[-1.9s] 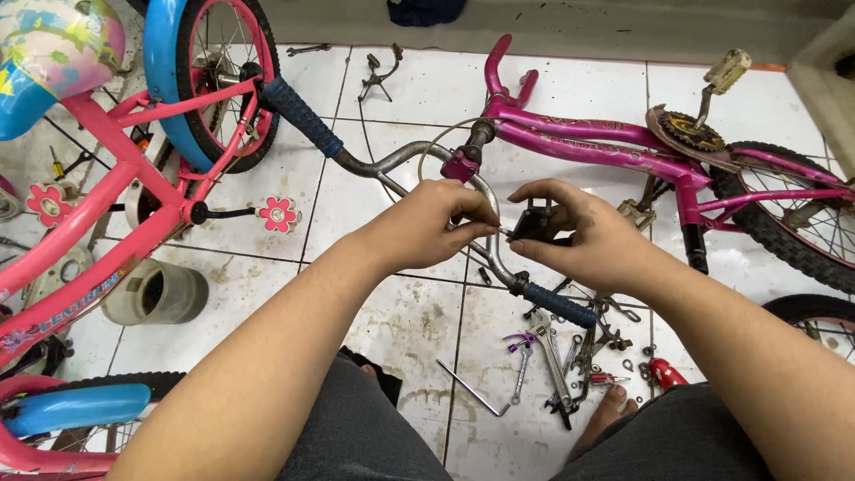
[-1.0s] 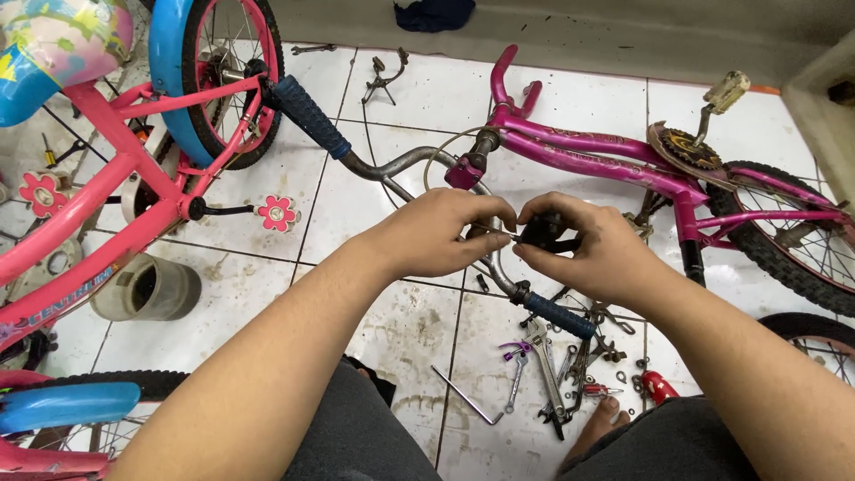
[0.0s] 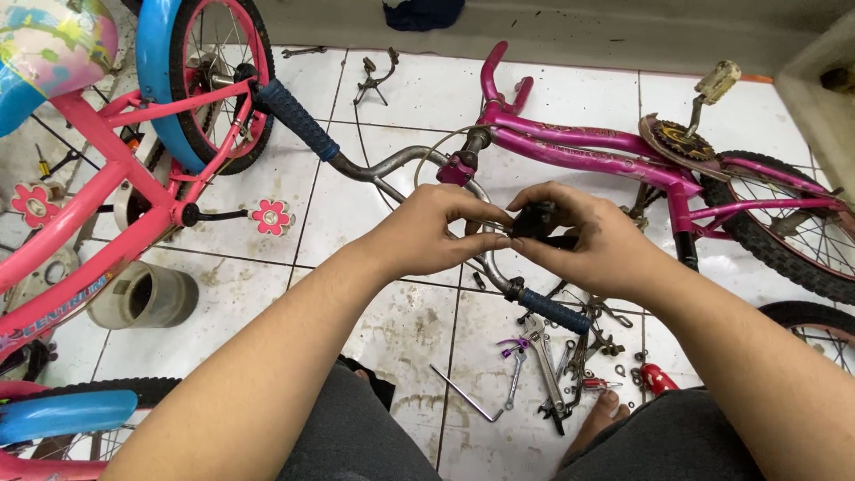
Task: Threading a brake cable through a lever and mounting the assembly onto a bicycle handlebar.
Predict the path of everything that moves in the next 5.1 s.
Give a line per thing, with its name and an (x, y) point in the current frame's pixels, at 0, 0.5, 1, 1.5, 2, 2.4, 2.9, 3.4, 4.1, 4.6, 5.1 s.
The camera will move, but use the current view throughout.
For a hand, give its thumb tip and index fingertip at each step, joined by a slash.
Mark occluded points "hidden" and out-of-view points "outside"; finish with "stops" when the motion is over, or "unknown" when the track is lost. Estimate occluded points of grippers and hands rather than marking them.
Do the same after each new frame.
black brake lever: (536, 222) (527, 232) (528, 235) (507, 237) (453, 237) (415, 253) (391, 234) (380, 201) (391, 202) (382, 199) (372, 206)
gray brake cable: (430, 150) (429, 148) (430, 146) (417, 129) (389, 123) (373, 133) (351, 129) (363, 96) (356, 113) (352, 126) (353, 146)
small black clamp piece: (478, 281) (478, 281) (478, 281) (478, 281) (478, 281) (478, 281) (478, 281) (478, 281) (478, 281) (479, 280) (472, 313)
left hand: (499, 246)/(508, 227) (492, 238)/(501, 237) (490, 241)/(495, 240) (470, 239)/(473, 226) (399, 195)/(371, 173) (384, 231)/(399, 231) (363, 217)/(372, 213) (365, 174)/(373, 171) (377, 177)/(381, 173) (368, 173)/(372, 169) (362, 183)/(372, 177)
right hand: (521, 250)/(515, 205) (519, 256)/(506, 213) (515, 257)/(503, 211) (478, 247)/(484, 231) (422, 242)/(440, 199) (387, 258)/(411, 224) (370, 245)/(390, 207) (433, 187)/(423, 195) (479, 302)/(485, 278) (478, 285)/(487, 285) (475, 325)/(473, 312)

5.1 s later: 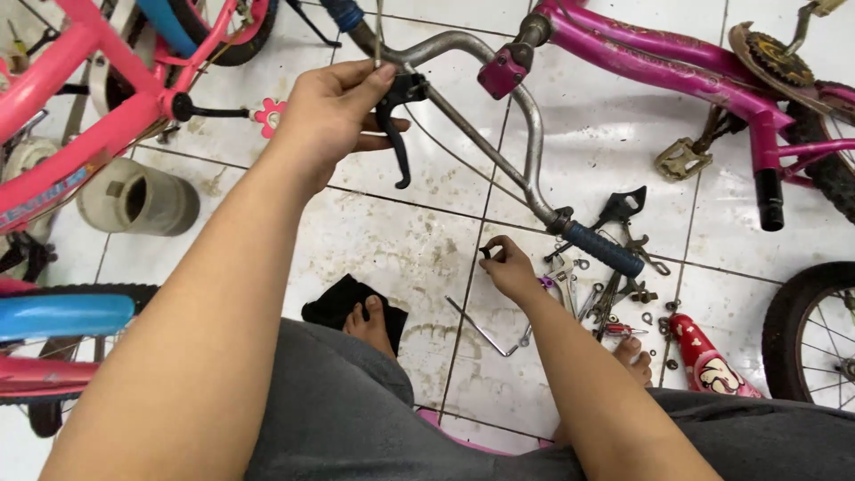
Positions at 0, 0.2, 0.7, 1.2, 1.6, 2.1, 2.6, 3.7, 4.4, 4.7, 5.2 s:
black brake lever: (395, 110) (392, 118) (333, 96) (320, 47) (314, 91) (324, 109) (304, 57) (328, 108) (372, 141) (362, 138) (358, 113)
gray brake cable: (378, 27) (382, 24) outside outside outside outside outside outside outside outside outside
small black clamp piece: (486, 251) (462, 259) (393, 207) (381, 132) (410, 106) (409, 108) (403, 116) (443, 120) (443, 148) (445, 161) (437, 160)
steel handlebar with blue grips: (488, 114) (488, 114) (488, 114) (488, 114) (488, 114) (488, 114) (488, 114) (488, 114) (488, 114) (433, 124) (433, 130)
left hand: (387, 76)/(398, 74) (388, 84)/(399, 73) (331, 56)/(348, 56) outside (308, 55)/(309, 43) (317, 92)/(315, 79) (293, 41)/(298, 28) (316, 76)/(315, 74) (346, 121)/(351, 114) (334, 116)/(343, 107) (342, 92)/(344, 78)
right hand: (486, 264)/(486, 252) (465, 268)/(466, 256) (403, 211)/(402, 194) (401, 149)/(408, 125) (419, 120)/(429, 97) (415, 122)/(423, 96) (413, 132)/(418, 106) (450, 140)/(448, 118) (454, 159)/(449, 138) (462, 171)/(453, 149) (459, 166)/(450, 148)

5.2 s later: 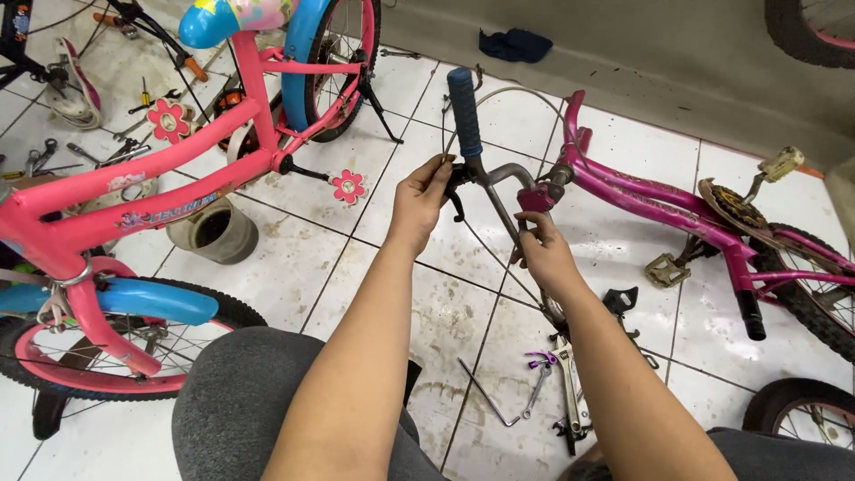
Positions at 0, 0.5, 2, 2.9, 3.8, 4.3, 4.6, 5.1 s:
black brake lever: (456, 182) (460, 179) (452, 177) (448, 175) (460, 195) (468, 193) (471, 199) (439, 170)
gray brake cable: (494, 92) (502, 86) (509, 81) (504, 95) (499, 113) (498, 114) (502, 123) (513, 138)
small black clamp piece: (522, 224) (527, 184) (520, 165) (514, 178) (475, 191) (462, 196) (464, 199) (499, 178)
steel handlebar with blue grips: (510, 203) (513, 203) (517, 207) (516, 207) (518, 175) (518, 175) (518, 175) (516, 214)
left hand: (451, 165)/(449, 155) (452, 160)/(455, 152) (446, 152)/(450, 141) (444, 154)/(445, 143) (454, 198)/(451, 167) (466, 206)/(461, 175) (463, 209)/(468, 188) (449, 185)/(441, 169)
right hand: (525, 233)/(517, 219) (521, 189)/(527, 174) (511, 177)/(521, 156) (513, 173)/(520, 169) (477, 189)/(478, 191) (470, 199)/(474, 191) (473, 203)/(475, 197) (507, 169)/(493, 174)

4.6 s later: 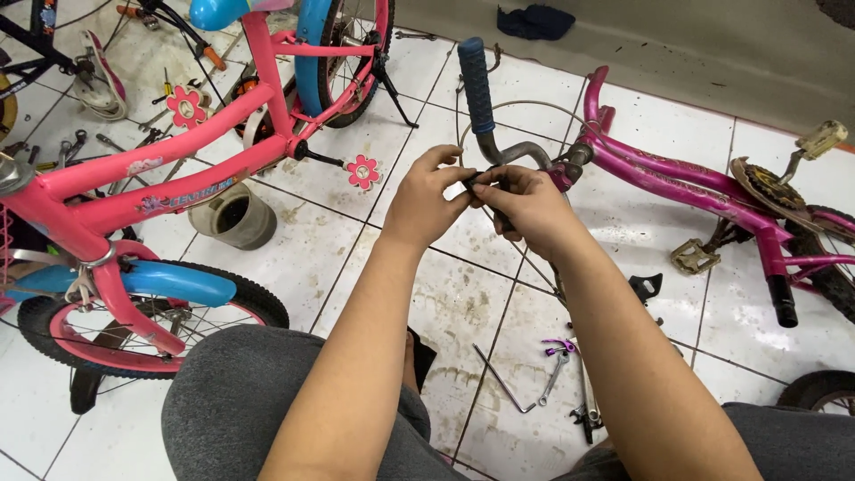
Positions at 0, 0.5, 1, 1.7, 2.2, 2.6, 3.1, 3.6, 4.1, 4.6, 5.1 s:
black brake lever: (478, 184) (445, 155) (446, 134) (451, 131) (458, 136) (457, 136) (455, 134) (457, 140) (462, 137) stops
gray brake cable: (510, 103) (522, 119) (525, 122) (535, 112) (543, 116) (562, 114) (561, 115) (567, 116) (570, 109) (573, 104) (577, 102)
small black clamp piece: (470, 184) (507, 161) (503, 155) (498, 147) (497, 152) (504, 146) (506, 148) (512, 150) (518, 140) hidden hidden
steel handlebar with blue grips: (529, 158) (525, 199) (518, 194) (522, 192) (530, 198) (529, 196) (531, 198) (536, 200) (558, 180) (571, 178) (572, 178)
left hand: (470, 195)/(475, 173) (456, 170)/(447, 154) (461, 149)/(455, 138) (468, 145)/(465, 132) (471, 149)/(467, 133) (470, 149)/(466, 135) (479, 144)/(479, 129) (474, 149)/(480, 145) (494, 145)/(488, 126) (496, 135)/(487, 131) (506, 140)/(491, 138)
right hand: (479, 188)/(482, 182) (515, 152)/(502, 158) (528, 145)/(517, 140) (499, 157)/(503, 125) (495, 170)/(506, 151) (498, 162)/(524, 114) (500, 161)/(536, 124) (506, 164)/(547, 119) (516, 151)/(521, 137) (501, 153)/(521, 130) (499, 156)/(518, 134)

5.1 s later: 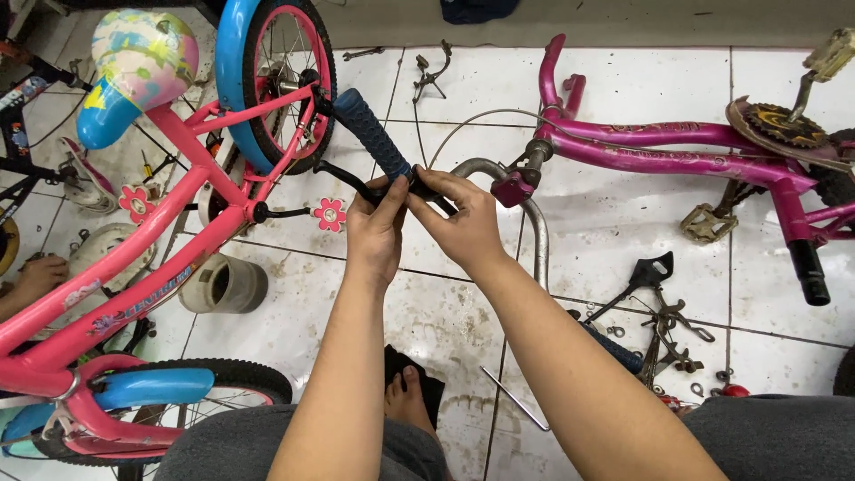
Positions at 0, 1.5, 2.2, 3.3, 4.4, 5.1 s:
black brake lever: (358, 186) (407, 240) (468, 299) (535, 347) (513, 348) (427, 295)
gray brake cable: (470, 119) (443, 158) (457, 196) (479, 231) (468, 203) (408, 180)
small black clamp piece: hidden (441, 245) (481, 314) (576, 361) (531, 359) (531, 359)
small red screwdriver: hidden hidden (670, 376) (670, 376) (576, 350) (460, 235)
steel handlebar with blue grips: (497, 194) (477, 196) stops
left hand: (407, 180)/(395, 180) (418, 241)/(418, 216) (479, 310)/(476, 293) (522, 343)/(537, 321) (500, 342)/(505, 334) (416, 297)/(427, 248)
right hand: (402, 199)/(417, 170) (434, 262)/(444, 262) (486, 332)/(492, 327) (575, 366)/(571, 354) (576, 362)/(573, 339) (462, 236)/(461, 210)

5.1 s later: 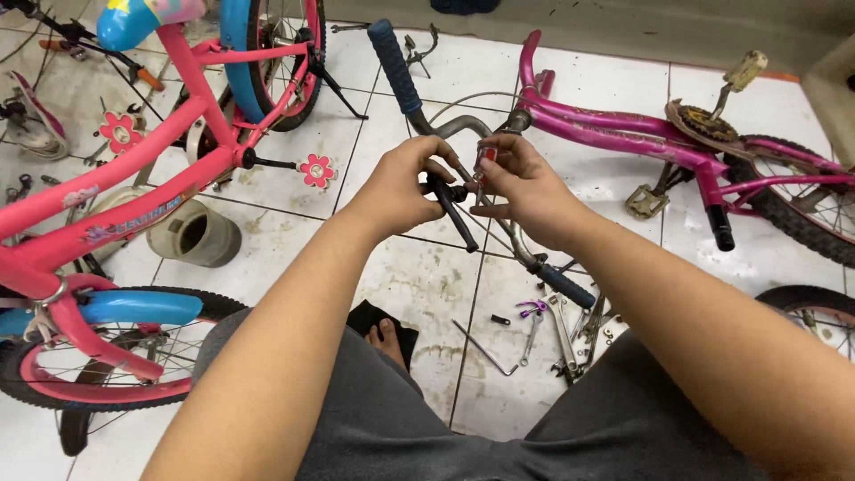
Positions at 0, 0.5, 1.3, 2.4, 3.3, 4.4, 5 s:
black brake lever: (450, 208) (444, 211) (448, 211) (453, 224) (457, 217) (462, 222) (464, 222)
gray brake cable: (454, 103) (434, 109) (433, 103) (438, 99) (441, 100) stops
small red screwdriver: (485, 160) (462, 161) (467, 163) (462, 163) (457, 176) stops
left hand: (440, 210)/(457, 167) (455, 206)/(405, 149) (462, 208)/(434, 170) (445, 191)/(437, 177) (464, 218)/(447, 174) (463, 212)/(449, 173) (464, 206)/(447, 171)
right hand: (490, 159)/(487, 142) (462, 161)/(464, 147) (464, 160)/(470, 147) (461, 175)/(461, 143) (467, 181)/(450, 157) (452, 183)/(445, 164) (450, 178)/(448, 157)

